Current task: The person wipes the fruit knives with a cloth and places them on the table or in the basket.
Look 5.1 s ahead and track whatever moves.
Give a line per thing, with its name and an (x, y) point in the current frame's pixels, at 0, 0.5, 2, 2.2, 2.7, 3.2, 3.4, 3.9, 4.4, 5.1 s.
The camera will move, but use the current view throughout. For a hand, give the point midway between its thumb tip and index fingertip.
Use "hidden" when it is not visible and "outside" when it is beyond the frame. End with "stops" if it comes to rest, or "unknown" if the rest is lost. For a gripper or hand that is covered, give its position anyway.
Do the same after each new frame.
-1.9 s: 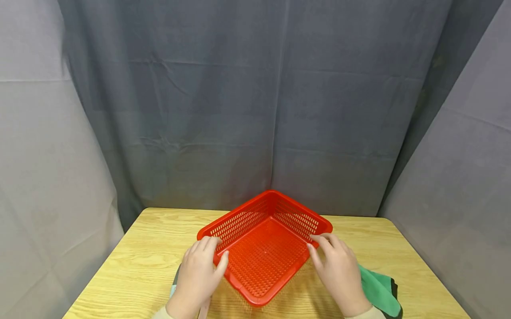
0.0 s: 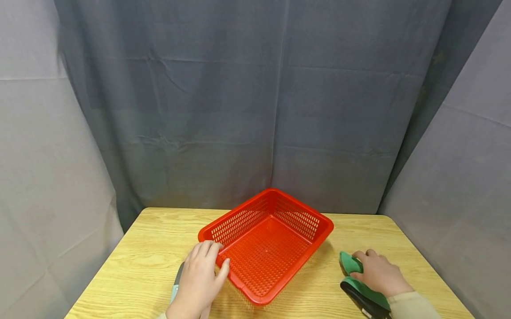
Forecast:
green cloth with black edging: (362, 287) (361, 287) (361, 287) (360, 283) (358, 272) (354, 265) (348, 263) (336, 263) (329, 263) (320, 264)
left hand: (234, 251) (234, 252) (236, 255) (235, 255) (234, 254) (233, 255) (232, 255) (232, 256) (231, 258) (225, 277)
right hand: (355, 264) (354, 265) (358, 262) (357, 257) (358, 244) (356, 235) (351, 233) (340, 235) (334, 235) (325, 238)

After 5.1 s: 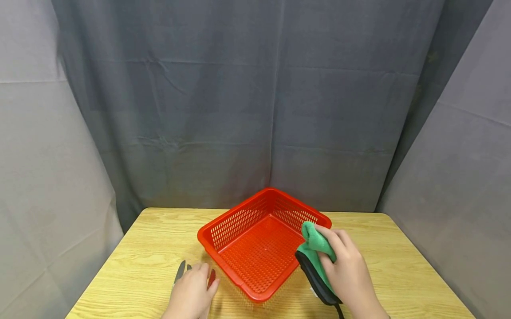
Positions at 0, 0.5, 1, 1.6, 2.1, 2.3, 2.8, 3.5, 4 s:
green cloth with black edging: (316, 261) (313, 261) (308, 261) (306, 262) (303, 263) (302, 263) (299, 261) stops
fruit knife with cream-white handle: (211, 284) (211, 284) (211, 284) (212, 294) (212, 294) (211, 293) (205, 282) (186, 267) (186, 249)
left hand: (224, 275) (221, 297) (219, 301) (221, 308) (219, 310) (219, 305) (214, 291) (193, 273) (191, 255)
right hand: (322, 235) (319, 236) (313, 236) (310, 237) (306, 241) (305, 241) (303, 240) stops

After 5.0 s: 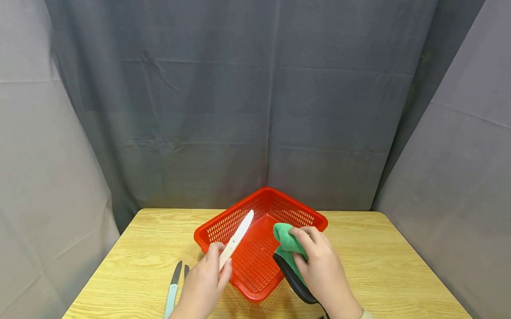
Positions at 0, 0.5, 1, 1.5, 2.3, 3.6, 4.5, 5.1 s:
green cloth with black edging: (291, 259) (280, 265) (278, 266) (279, 266) (285, 260) (284, 262) (286, 261) (301, 250)
fruit knife with cream-white handle: (234, 243) (243, 246) (249, 248) (253, 248) (253, 250) (251, 248) (254, 251) (255, 251)
left hand: (236, 251) (244, 255) (248, 259) (252, 258) (251, 260) (249, 258) (252, 262) (252, 262)
right hand: (298, 240) (286, 246) (282, 249) (283, 247) (291, 241) (289, 244) (289, 244) (307, 232)

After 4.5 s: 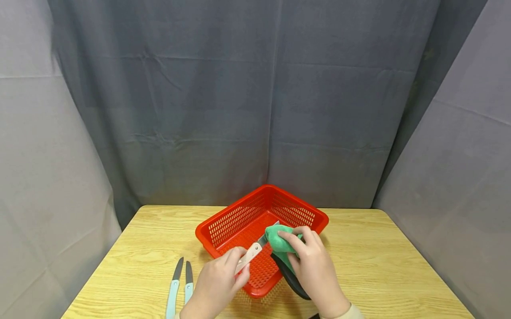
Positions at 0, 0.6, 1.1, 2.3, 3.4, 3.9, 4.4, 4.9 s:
green cloth with black edging: (287, 258) (302, 247) (290, 252) (290, 254) (295, 249) (293, 250) (290, 252) (283, 257)
fruit knife with cream-white handle: (255, 248) (256, 248) (253, 245) (254, 248) (246, 242) (245, 240) (246, 239) (249, 243)
left hand: (253, 258) (253, 258) (251, 255) (253, 257) (247, 249) (246, 248) (245, 248) (246, 252)
right hand: (290, 241) (308, 229) (296, 236) (296, 235) (303, 230) (301, 231) (298, 232) (287, 242)

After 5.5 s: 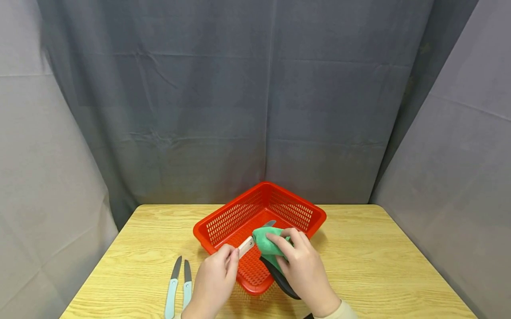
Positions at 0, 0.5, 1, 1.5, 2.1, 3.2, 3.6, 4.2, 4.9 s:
green cloth with black edging: (275, 259) (280, 255) (285, 253) (288, 249) (279, 255) (287, 251) (292, 245) (279, 255) (275, 261)
right hand: (279, 243) (285, 238) (291, 234) (296, 231) (285, 238) (294, 232) (300, 227) (285, 238) (279, 244)

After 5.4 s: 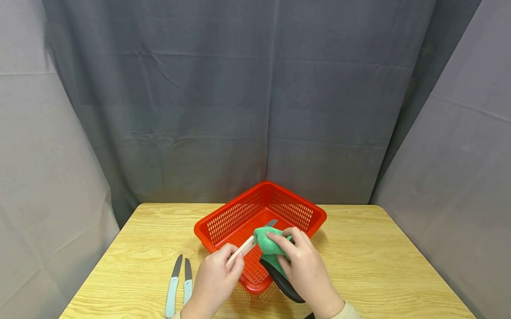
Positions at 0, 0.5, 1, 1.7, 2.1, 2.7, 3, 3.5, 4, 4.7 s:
green cloth with black edging: (276, 260) (280, 256) (289, 250) (280, 255) (277, 258) (282, 254) (287, 251) stops
right hand: (280, 242) (285, 238) (297, 230) (285, 238) (280, 242) (289, 235) (293, 233) (296, 232) stops

